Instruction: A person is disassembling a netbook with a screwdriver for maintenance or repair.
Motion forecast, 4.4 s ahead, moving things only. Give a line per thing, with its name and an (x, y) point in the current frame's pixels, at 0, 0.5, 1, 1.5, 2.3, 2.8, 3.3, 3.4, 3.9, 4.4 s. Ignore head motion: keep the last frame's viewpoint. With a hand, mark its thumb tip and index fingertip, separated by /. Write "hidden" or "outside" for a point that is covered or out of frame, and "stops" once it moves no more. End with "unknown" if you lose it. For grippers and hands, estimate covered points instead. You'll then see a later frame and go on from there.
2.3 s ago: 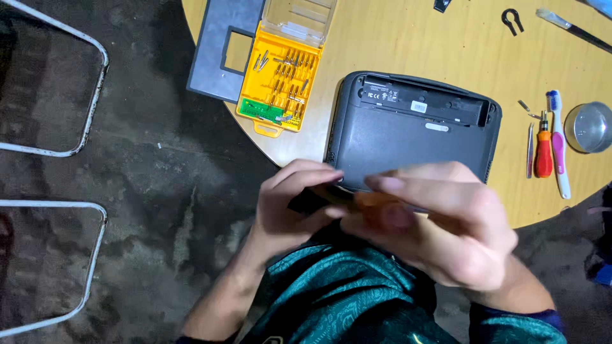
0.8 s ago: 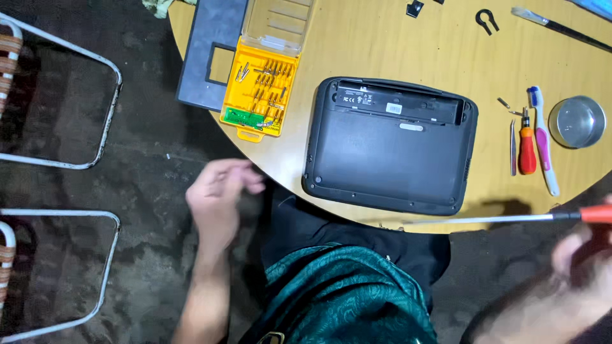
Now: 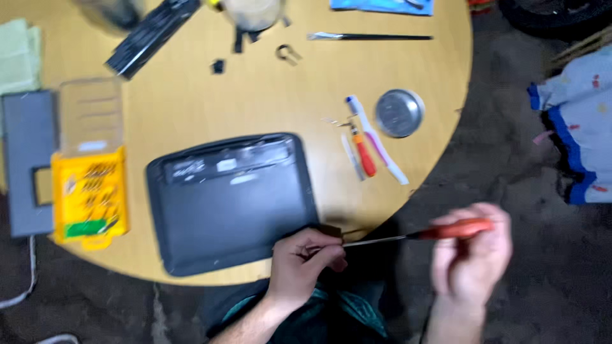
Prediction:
long screwdriver with orange-red handle: (423, 234) (504, 184) (522, 153) (503, 153) (519, 151) (542, 190) (530, 203) (527, 202) (529, 206) (532, 210)
left hand: (342, 246)/(340, 245) (397, 201)/(409, 198) (393, 193)/(399, 196) (402, 181)/(403, 189) (405, 183)/(403, 187) (371, 194)/(380, 189) (361, 206)/(373, 200) (364, 209)/(369, 205) (374, 210)/(379, 209) (368, 207)/(378, 205)
right hand: (492, 236)/(479, 210) (461, 181)/(432, 187) (443, 161)/(422, 168) (420, 131)/(412, 126) (430, 133)/(417, 131) (439, 189)/(422, 190) (427, 200)/(404, 197) (426, 198)/(402, 197) (427, 201)/(409, 200) (428, 203)/(408, 201)

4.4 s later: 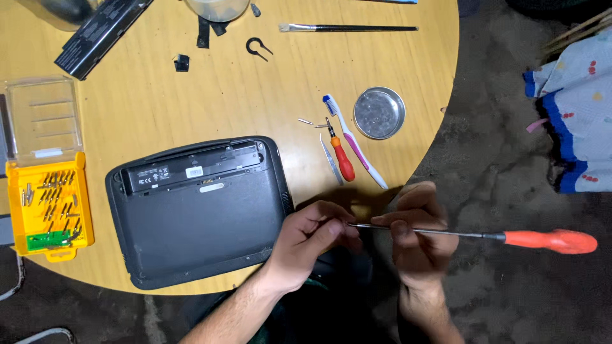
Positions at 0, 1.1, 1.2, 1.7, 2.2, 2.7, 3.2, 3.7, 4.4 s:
long screwdriver with orange-red handle: (505, 237) (488, 250) (489, 253) (487, 264) (457, 270) (436, 343) (400, 284) (390, 262) (328, 253)
left hand: (338, 223)/(351, 220) (329, 229)/(325, 227) (329, 229)/(326, 228) (323, 231)/(321, 230) (319, 268)/(309, 235) (297, 314)/(304, 310) (258, 287)/(234, 252) (200, 263)/(210, 265) (111, 287)/(105, 292)
right hand: (398, 223)/(380, 219) (380, 233)/(365, 225) (382, 237)/(366, 225) (368, 234)/(357, 223) (345, 248)/(337, 245) (328, 325)/(338, 302) (312, 270)/(315, 268) (308, 261)/(308, 255) (252, 263)/(254, 258)

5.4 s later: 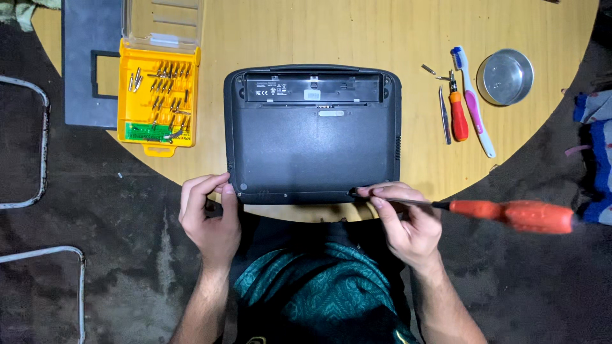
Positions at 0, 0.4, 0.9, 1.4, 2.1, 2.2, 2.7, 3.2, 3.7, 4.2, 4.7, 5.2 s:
long screwdriver with orange-red handle: (452, 206) (412, 226) (403, 207) (398, 206) (380, 193) (386, 207) (391, 224) (388, 223) (450, 193) (455, 199) (451, 198) (421, 220)
left hand: (225, 182)/(224, 174) (226, 182)/(226, 175) (235, 184)/(232, 179) (377, 203)/(388, 203) (366, 190)/(360, 199) (371, 197)/(374, 206) (374, 205)/(394, 207) (378, 217)/(376, 214) (330, 179)/(332, 164) (267, 166)/(273, 162) stops
right hand: (369, 199)/(372, 193) (358, 201)/(356, 197) (353, 197)/(358, 195) (368, 191)/(365, 187) (353, 190)/(361, 195) (351, 204)/(361, 200) (361, 195)/(361, 205) (357, 204)/(366, 210) (473, 200)/(537, 170) (497, 202)/(555, 178) (490, 201)/(551, 182) (415, 239)/(512, 232)

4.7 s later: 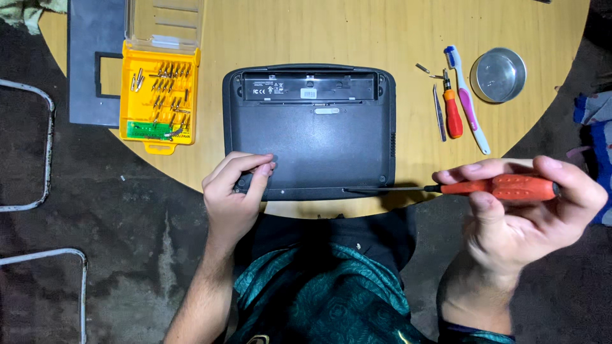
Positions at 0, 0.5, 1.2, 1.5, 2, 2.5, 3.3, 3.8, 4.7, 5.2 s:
long screwdriver with orange-red handle: (445, 189) (414, 208) (405, 214) (382, 243) (396, 211) (395, 239) (513, 194) (521, 166) (606, 196) outside
left hand: (266, 163)/(271, 159) (267, 163)/(272, 161) (387, 205)/(386, 205) (370, 229)/(369, 215) (389, 219)/(378, 203) (383, 228)/(376, 232) (283, 174)/(285, 172) (270, 173)/(276, 167) (491, 165)/(491, 167) (502, 140)/(499, 133)
right hand: (483, 192)/(541, 170) (410, 228)/(499, 214) (393, 243)/(432, 213) (392, 255)/(398, 259) (369, 220)/(432, 218) (398, 257)/(395, 217) (577, 188)/(570, 180) (580, 156)/(572, 149) (524, 205)/(509, 186) (558, 116)/(532, 114)

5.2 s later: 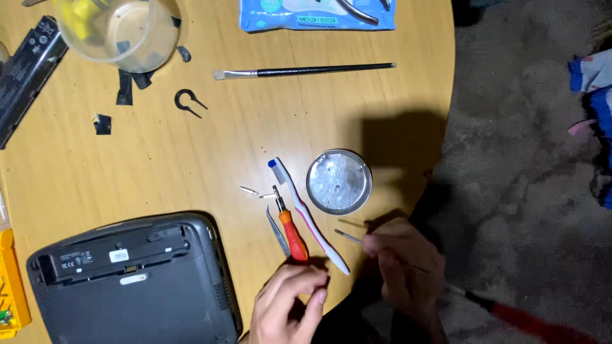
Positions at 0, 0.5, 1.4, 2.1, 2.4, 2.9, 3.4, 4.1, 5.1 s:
long screwdriver with orange-red handle: (491, 307) (474, 277) (472, 270) (523, 272) (435, 287) (223, 236) (233, 245) (166, 315) (161, 309)
left hand: (324, 289)/(324, 275) (329, 278)/(331, 280) (323, 284)/(326, 288) (246, 278)/(248, 273) (126, 279)/(129, 275) (110, 268)/(108, 246) (100, 254)/(100, 254) (72, 280)/(60, 273) (62, 283)/(59, 274)
right hand: (386, 251)/(367, 239) (387, 211)/(371, 203) (385, 203)/(375, 197) (423, 208)/(398, 213) (326, 236)/(310, 236) (161, 236)/(161, 238) (176, 232)/(174, 232) (98, 283)/(92, 273) (100, 283)/(94, 272)

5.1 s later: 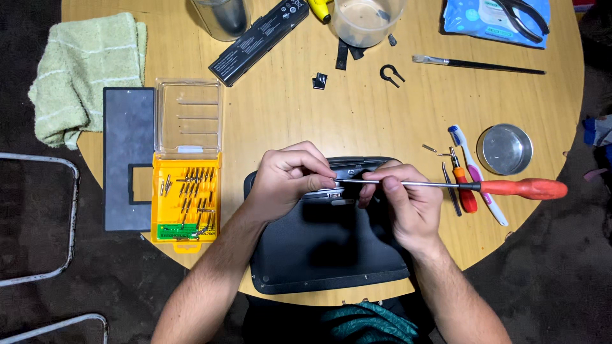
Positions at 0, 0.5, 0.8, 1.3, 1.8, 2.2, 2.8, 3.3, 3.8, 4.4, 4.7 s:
long screwdriver with orange-red handle: (481, 186) (480, 184) (482, 189) (489, 201) (495, 196) (474, 191) (451, 200) (435, 192) (404, 151) stops
left hand: (337, 183)/(332, 177) (339, 185)/(334, 177) (338, 181)/(334, 174) (342, 179)/(339, 172) (342, 183)/(334, 141) (334, 170)/(336, 155) (330, 165)/(336, 163) (339, 174)/(342, 168) (397, 161)/(397, 158) (387, 165)/(389, 158) (389, 166)/(387, 165)
right hand: (390, 179)/(368, 176) (392, 177)/(369, 176) (393, 178)/(370, 175) (387, 178)/(371, 177) (393, 171)/(380, 172) (392, 167)/(385, 169) (380, 171)/(377, 170) (371, 170)/(373, 173) (367, 163)/(388, 173) (392, 161)/(397, 142) (396, 162)/(406, 123)

